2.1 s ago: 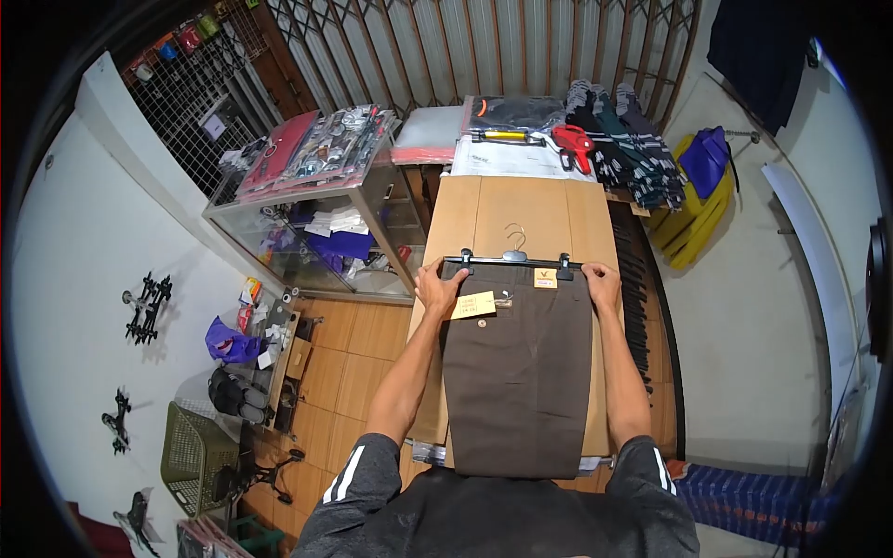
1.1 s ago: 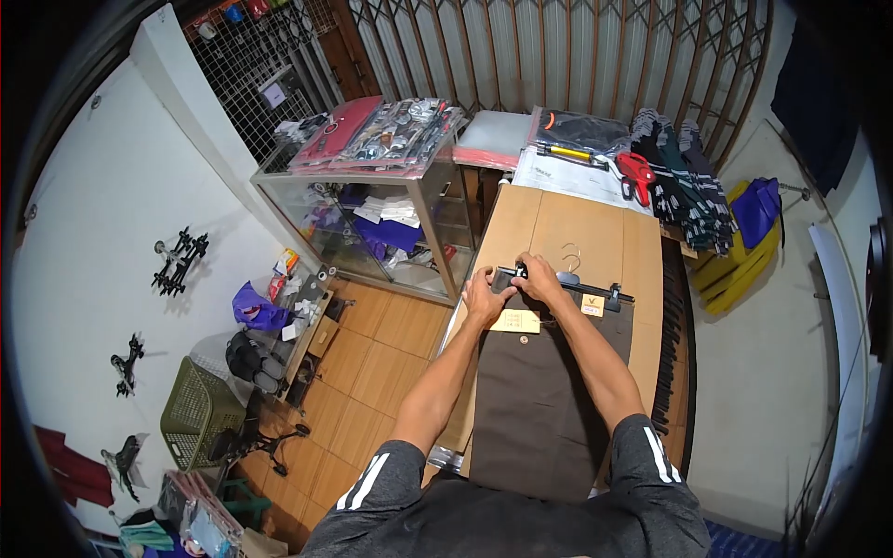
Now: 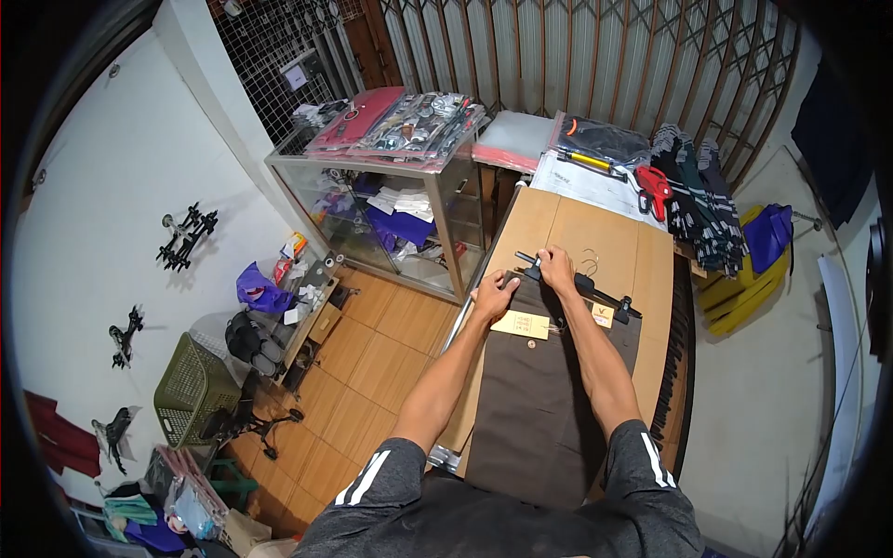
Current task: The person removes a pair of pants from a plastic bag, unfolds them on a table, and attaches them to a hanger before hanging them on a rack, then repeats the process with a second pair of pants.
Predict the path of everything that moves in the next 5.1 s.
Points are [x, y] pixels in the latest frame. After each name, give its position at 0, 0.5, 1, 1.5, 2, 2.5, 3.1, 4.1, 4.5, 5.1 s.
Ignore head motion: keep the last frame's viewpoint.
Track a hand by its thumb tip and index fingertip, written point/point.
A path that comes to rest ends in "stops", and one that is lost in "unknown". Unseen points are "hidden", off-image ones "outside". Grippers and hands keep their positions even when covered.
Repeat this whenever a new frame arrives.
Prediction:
dark brown pants: [547, 391] [545, 391] [546, 399] [556, 399] [562, 398] [561, 398] [561, 400] [556, 402] [547, 441] outside
black clip hanger: [582, 283] [579, 289] [580, 292] [588, 294] [584, 288] [589, 285] [585, 289] [588, 298] [596, 348] outside
left hand: [518, 280]/[515, 279] [513, 281]/[504, 273] [518, 289]/[503, 272] [599, 296]/[596, 276] [648, 279]/[621, 291] [651, 264]/[627, 278] [654, 279]/[629, 287] [524, 290]/[523, 287] [509, 333]/[515, 327] outside/[472, 552]
right hand: [541, 249]/[544, 256] [535, 266]/[537, 264] [628, 324]/[655, 314] [627, 333]/[641, 328] [632, 329]/[639, 321] [635, 327]/[637, 323] [637, 326]/[638, 325] [638, 341]/[642, 328] [646, 409]/[654, 396] outside

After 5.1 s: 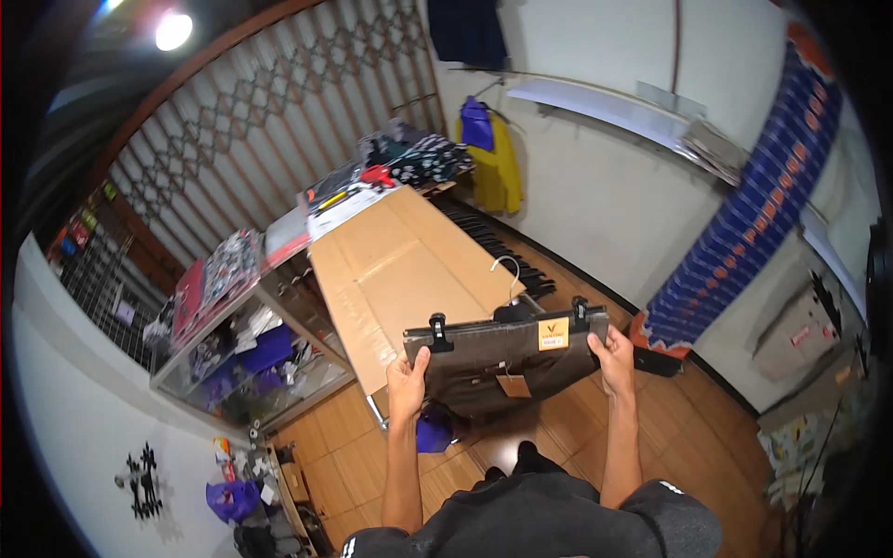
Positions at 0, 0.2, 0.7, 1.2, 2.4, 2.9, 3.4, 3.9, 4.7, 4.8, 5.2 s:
dark brown pants: [505, 370] [572, 399] [725, 474] [780, 486] [840, 437] [843, 414] [840, 401] [837, 396] [824, 384] stops
black clip hanger: [508, 318] [597, 359] [770, 457] [822, 464] hidden hidden [862, 376] [859, 374] [859, 358] stops
left hand: [425, 347]/[431, 344] [513, 368]/[518, 364] [744, 429]/[743, 429] [811, 429]/[810, 430] unknown
right hand: [590, 335]/[590, 323] [661, 394]/[664, 383] [772, 510]/[775, 506] unknown

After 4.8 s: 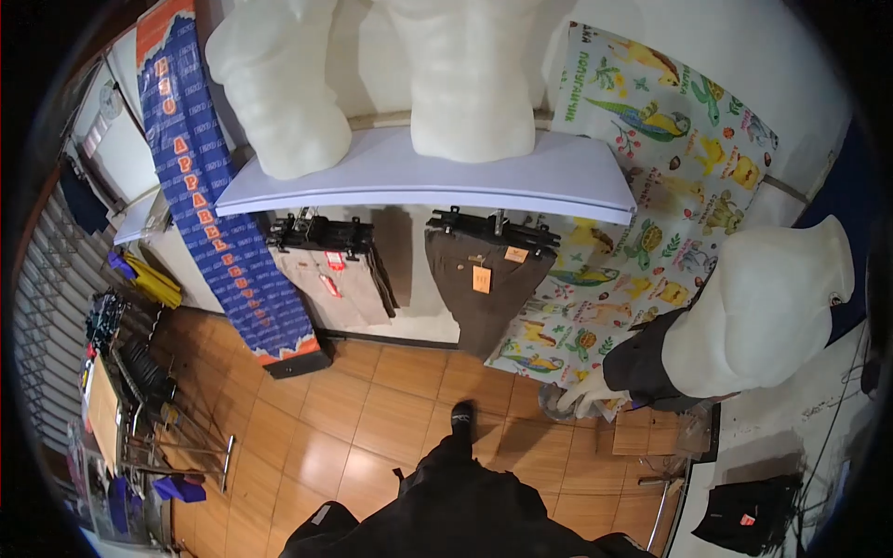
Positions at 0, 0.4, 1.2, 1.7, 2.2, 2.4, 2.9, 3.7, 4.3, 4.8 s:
left hand: [399, 487]/[397, 489] [399, 452]/[400, 450] outside [261, 510]/[266, 509] [225, 485]/[230, 487] [210, 463]/[214, 465] [167, 395]/[169, 399] [136, 221]/[137, 218] [154, 206]/[152, 203] [143, 202]/[140, 205]
right hand: [534, 499]/[534, 502] [526, 467]/[525, 468] [375, 475]/[376, 476] [312, 457]/[316, 457] [261, 415]/[264, 417] [246, 404]/[249, 406] [218, 370]/[220, 369] [152, 218]/[160, 205] [162, 204]/[172, 190] [155, 209]/[157, 195]

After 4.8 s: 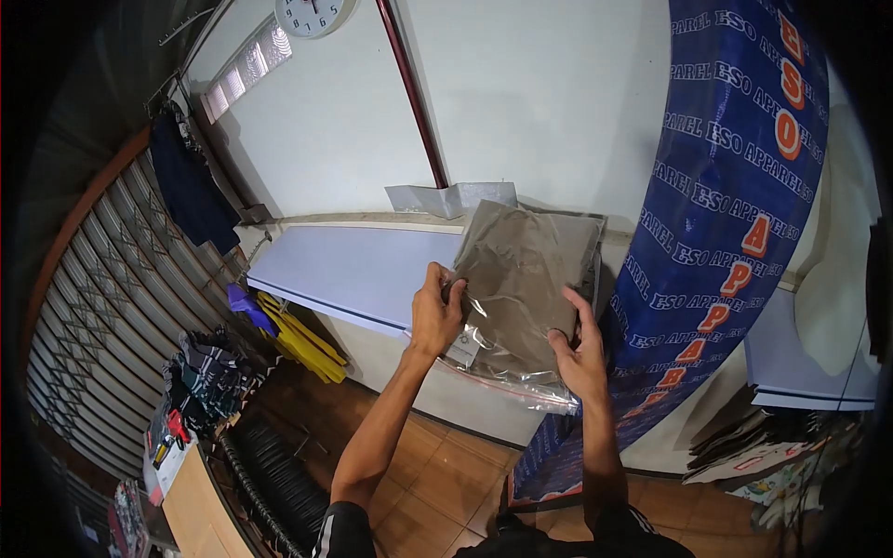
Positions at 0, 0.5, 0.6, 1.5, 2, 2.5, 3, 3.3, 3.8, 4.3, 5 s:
folded khaki pants: [519, 296] [383, 411] [349, 455] outside outside outside outside stops
clear plastic bag: [518, 304] [386, 421] [353, 463] outside outside outside outside stops
left hand: [462, 281]/[448, 283] [331, 443]/[323, 451] [310, 490]/[304, 499] outside outside outside outside outside outside outside outside
right hand: [553, 333]/[564, 293] [438, 462]/[428, 425] [404, 495]/[387, 463] outside outside outside outside/[207, 552] outside/[215, 554] outside outside outside

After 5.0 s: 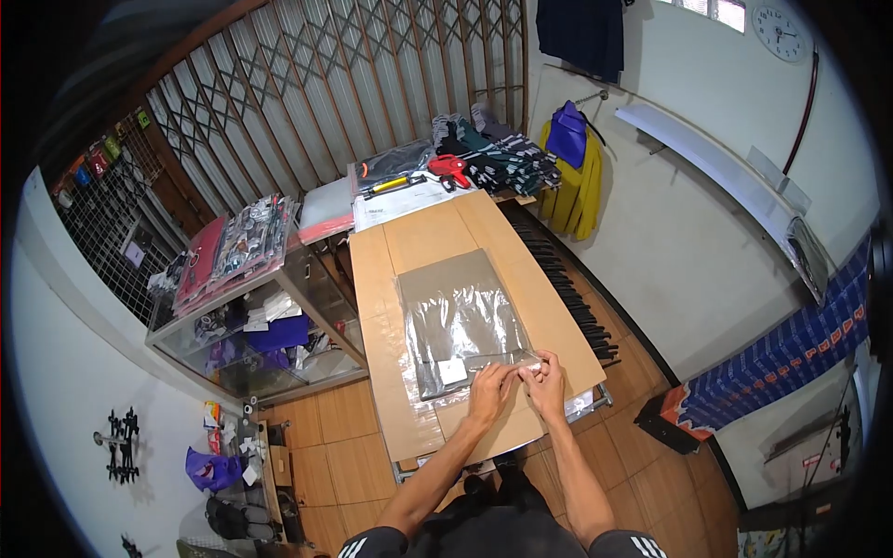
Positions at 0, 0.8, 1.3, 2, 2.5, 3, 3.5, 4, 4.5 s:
left hand: [515, 374]/[515, 368] [518, 370]/[516, 366] [519, 370]/[516, 368] [503, 383]/[502, 372] [485, 387]/[485, 375] [465, 380]/[461, 364] [420, 359]/[415, 350] [448, 351]/[438, 340] [437, 295]/[415, 281]
right hand: [524, 370]/[536, 355] [526, 367]/[525, 375] [530, 370]/[529, 376] [514, 378]/[520, 382] [510, 383]/[514, 387] [509, 385]/[513, 389] [509, 383]/[514, 386] [499, 390]/[502, 389] [483, 381]/[477, 372]

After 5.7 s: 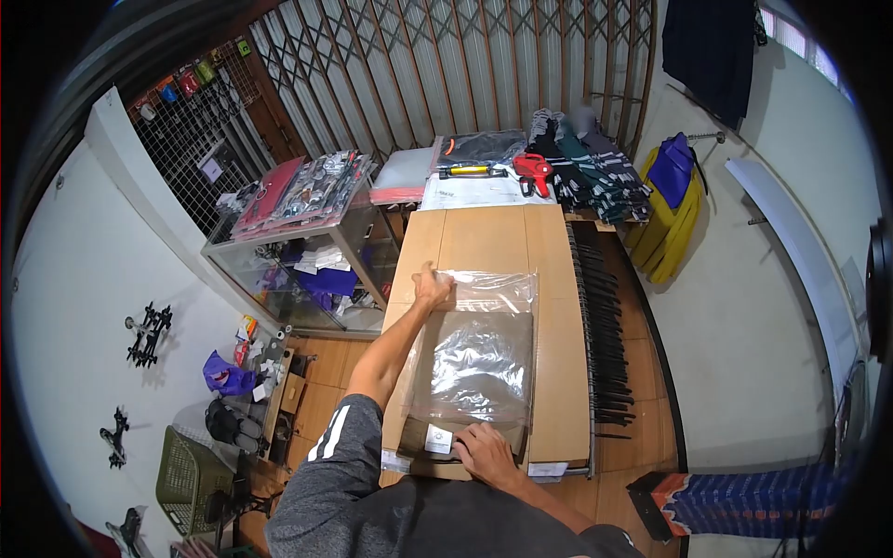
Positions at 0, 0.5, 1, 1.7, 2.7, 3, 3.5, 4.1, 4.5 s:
clear plastic bag: [476, 349] [479, 343] [460, 245] [205, 371] [210, 369] [228, 324] [270, 255] [339, 182] [388, 157]
left hand: [453, 278]/[430, 265] [432, 249]/[433, 256] [404, 132]/[409, 136] [134, 341]/[146, 344] [169, 334]/[173, 335] [194, 288]/[198, 290] [249, 217]/[252, 219] [324, 148]/[327, 151] [370, 128]/[373, 131]
right hand: [458, 446]/[458, 436] [453, 446]/[460, 415] [451, 448]/[458, 416] [350, 417]/[362, 389] [256, 323]/[256, 329] [271, 281]/[272, 285] [320, 223]/[321, 226] [388, 151]/[391, 154] [422, 113]/[426, 116]

